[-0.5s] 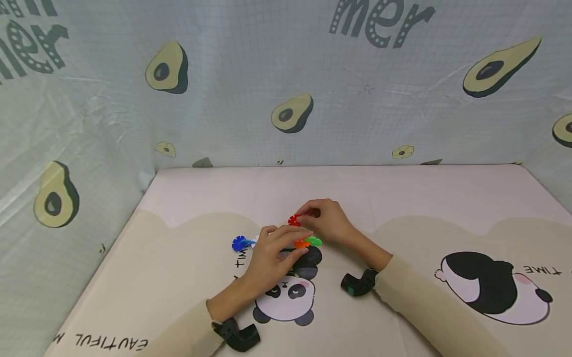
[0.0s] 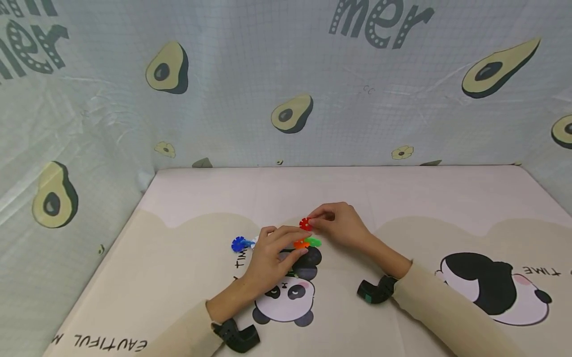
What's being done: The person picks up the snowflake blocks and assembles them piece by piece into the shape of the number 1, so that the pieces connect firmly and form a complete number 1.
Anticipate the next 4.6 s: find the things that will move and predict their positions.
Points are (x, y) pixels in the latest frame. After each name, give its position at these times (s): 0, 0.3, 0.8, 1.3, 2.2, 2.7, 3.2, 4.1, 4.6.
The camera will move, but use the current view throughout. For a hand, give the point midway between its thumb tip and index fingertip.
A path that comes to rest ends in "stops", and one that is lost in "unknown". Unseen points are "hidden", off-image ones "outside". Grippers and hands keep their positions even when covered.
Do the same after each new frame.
red snowflake block: (306, 224) (314, 225) (323, 233) (326, 237) (330, 235) (327, 237) (327, 240) (326, 245) (326, 246)
right hand: (306, 221) (314, 222) (322, 230) (327, 233) (329, 232) (328, 234) (326, 238) (323, 243) (322, 244)

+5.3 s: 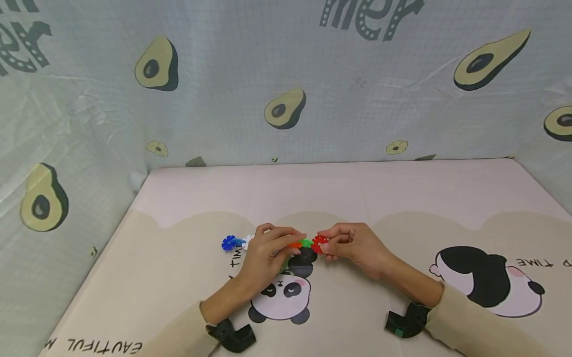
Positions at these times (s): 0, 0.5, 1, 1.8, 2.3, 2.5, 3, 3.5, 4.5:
red snowflake block: (319, 244) (319, 245) (320, 246) (318, 239) (330, 217) (333, 208) (335, 193) (330, 182) (315, 172)
multicolored snowflake block chain: (267, 243) (267, 244) (268, 245) (266, 239) (278, 221) (281, 216) (287, 215) (289, 214) (306, 214)
left hand: (298, 242) (299, 242) (298, 244) (299, 238) (274, 207) (255, 198) (266, 215) (274, 221) (298, 223)
right hand: (316, 244) (315, 245) (316, 247) (315, 237) (327, 215) (330, 205) (333, 188) (328, 177) (311, 171)

